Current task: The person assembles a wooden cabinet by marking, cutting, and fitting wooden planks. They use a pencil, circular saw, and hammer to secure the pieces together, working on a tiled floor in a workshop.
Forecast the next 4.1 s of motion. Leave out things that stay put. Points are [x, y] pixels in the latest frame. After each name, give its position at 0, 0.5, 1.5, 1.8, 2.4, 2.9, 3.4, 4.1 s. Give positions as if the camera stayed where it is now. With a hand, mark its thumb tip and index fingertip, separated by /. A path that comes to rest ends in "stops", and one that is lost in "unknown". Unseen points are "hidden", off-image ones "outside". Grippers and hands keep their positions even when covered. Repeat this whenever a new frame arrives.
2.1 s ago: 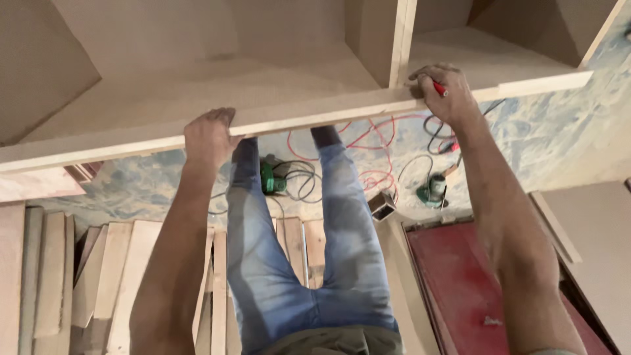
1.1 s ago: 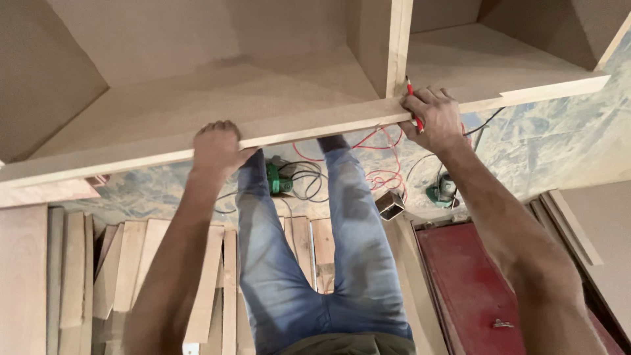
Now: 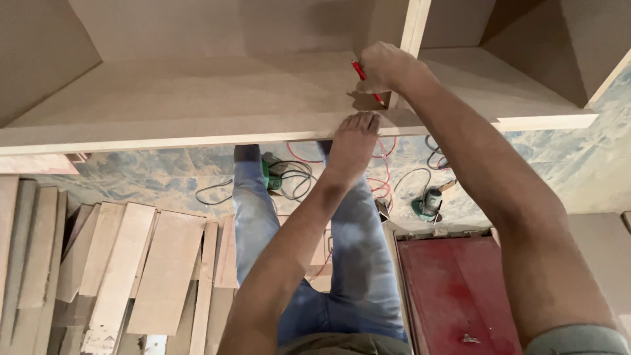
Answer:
long wooden plank: [242, 129] [237, 131] [242, 130] [243, 126] [247, 129] [250, 129] [313, 208] [480, 143]
red pencil: [368, 83] [367, 88] [367, 88] [367, 86] [378, 47] [426, 100] [534, 222] outside
left hand: [370, 136]/[374, 118] [372, 134]/[375, 116] [374, 138]/[376, 119] [374, 135]/[375, 117] [379, 141]/[378, 120] [300, 118]/[276, 115] [268, 220]/[263, 192] [473, 179]/[487, 106]
right hand: [366, 90]/[374, 79] [373, 89]/[379, 96] [369, 91]/[379, 95] [368, 87]/[377, 94] [379, 57]/[382, 65] [415, 145]/[424, 105] [471, 215]/[512, 225] outside

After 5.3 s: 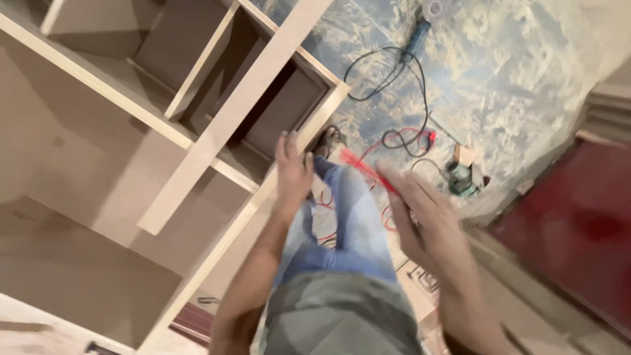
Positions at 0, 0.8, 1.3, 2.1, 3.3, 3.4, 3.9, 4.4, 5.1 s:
black metal try square: hidden hidden outside outside [329, 25] [359, 90] [414, 242] [405, 286] [378, 322]
left hand: [309, 154]/[292, 132] [479, 73]/[478, 65] [445, 3]/outside [227, 2]/outside [360, 62]/[359, 59] [411, 117]/[413, 111] [461, 255]/[465, 247] [414, 297]/[416, 303] [390, 342]/[385, 346]
right hand: [397, 198]/[388, 170] outside [447, 32]/[442, 30] outside outside [423, 60]/[393, 60] [422, 260]/[397, 270] [318, 263]/[319, 257] [322, 274]/[319, 270]

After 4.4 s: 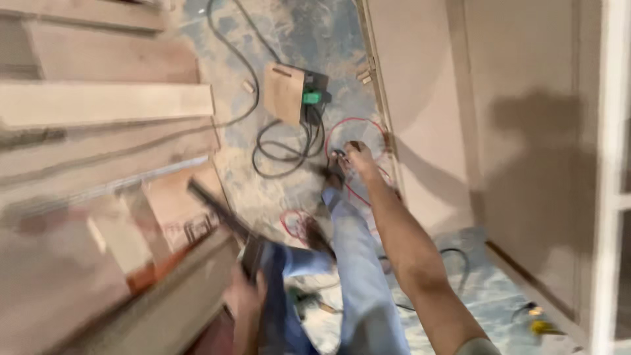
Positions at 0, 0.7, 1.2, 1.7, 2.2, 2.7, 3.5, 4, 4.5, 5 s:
long wooden plank: [611, 168] [611, 168] [611, 168] [611, 168] [611, 168] [611, 168] [592, 216] [597, 210] [603, 207] [609, 211]
black metal try square: [235, 225] [184, 153] [210, 130] [581, 292] outside [615, 311] [600, 310] [597, 310] [597, 310] [602, 310]
green circular saw: [294, 95] [301, 113] outside outside outside outside outside outside outside outside
left hand: [261, 272]/[246, 266] [171, 180]/[165, 168] [175, 173]/[169, 155] outside/[582, 352] outside outside outside outside outside outside
right hand: [345, 143]/[346, 145] [306, 123]/[311, 120] outside outside outside outside outside outside outside outside

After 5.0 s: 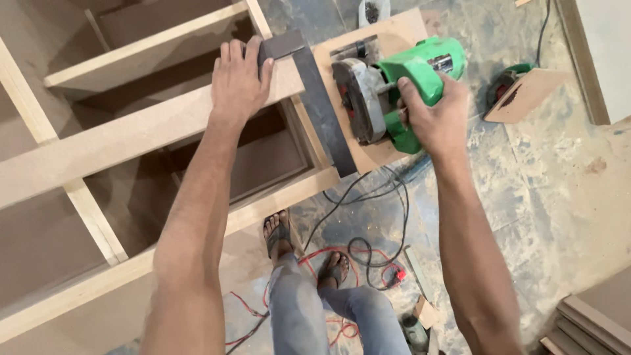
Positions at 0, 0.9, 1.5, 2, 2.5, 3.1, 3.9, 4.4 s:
long wooden plank: [182, 118] [182, 115] [181, 117] [182, 115] [180, 116] [181, 115] [173, 120] [143, 123]
green circular saw: [392, 94] [390, 88] [391, 87] [392, 90] [391, 88] [392, 91] [386, 74] [381, 53]
left hand: [270, 61]/[256, 37] [271, 63]/[258, 40] [270, 64]/[255, 42] [271, 65]/[257, 41] [270, 65]/[256, 40] [271, 65]/[256, 40] [275, 70]/[257, 43] [276, 73]/[258, 46]
right hand: [403, 79]/[404, 86] [402, 76]/[404, 83] [401, 77]/[405, 85] [402, 79]/[405, 86] [401, 78]/[403, 82] [402, 78]/[404, 89] [395, 59]/[400, 71] [387, 37]/[393, 49]

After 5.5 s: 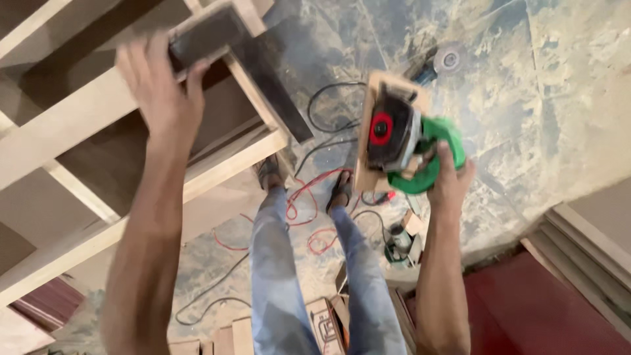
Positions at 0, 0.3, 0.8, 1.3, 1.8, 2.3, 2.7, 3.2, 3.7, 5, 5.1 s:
long wooden plank: [69, 123] [69, 123] [69, 123] [69, 123] [69, 123] [69, 123] [69, 123] [36, 160] [66, 201] outside outside
red pencil: hidden hidden hidden hidden hidden [365, 97] [350, 83] hidden hidden hidden hidden
black metal try square: [251, 57] [356, 167] [334, 145] [335, 96] [332, 97] [334, 97] [334, 97] hidden hidden hidden hidden
green circular saw: [406, 138] [428, 165] [421, 143] [432, 158] stops
left hand: [207, 59]/[172, 34] [309, 184]/[292, 170] [308, 161]/[298, 166] [321, 124]/[308, 122] [317, 131]/[315, 127] [316, 140]/[314, 134] [323, 160]/[323, 163] [88, 259]/[103, 260] outside outside/[4, 290] outside
right hand: [443, 143]/[435, 146] [459, 176]/[452, 176] [445, 158]/[435, 157] [437, 176]/[433, 169] [435, 169]/[433, 169] [369, 110]/[371, 111] [381, 103]/[390, 96] [115, 126]/[92, 82] [131, 168]/[122, 153] outside/[3, 276] outside

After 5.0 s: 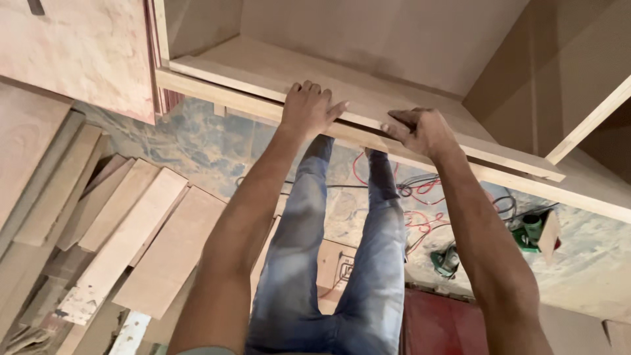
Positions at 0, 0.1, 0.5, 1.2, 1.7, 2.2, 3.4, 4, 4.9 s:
long wooden plank: [360, 116] [354, 111] [351, 115] [342, 117] [348, 115] [288, 77] [164, 130] [139, 162] [150, 103]
left hand: [345, 102]/[324, 98] [343, 104]/[321, 99] [341, 109]/[318, 103] [337, 106]/[326, 98] [333, 124]/[318, 101] [304, 156]/[312, 137] outside outside/[160, 343] outside
right hand: [383, 125]/[393, 110] [380, 128]/[391, 111] [378, 131]/[385, 115] [373, 130]/[386, 115] [387, 144]/[410, 124] [358, 171]/[355, 132] [104, 225]/[143, 199] outside [105, 272]/[98, 280]

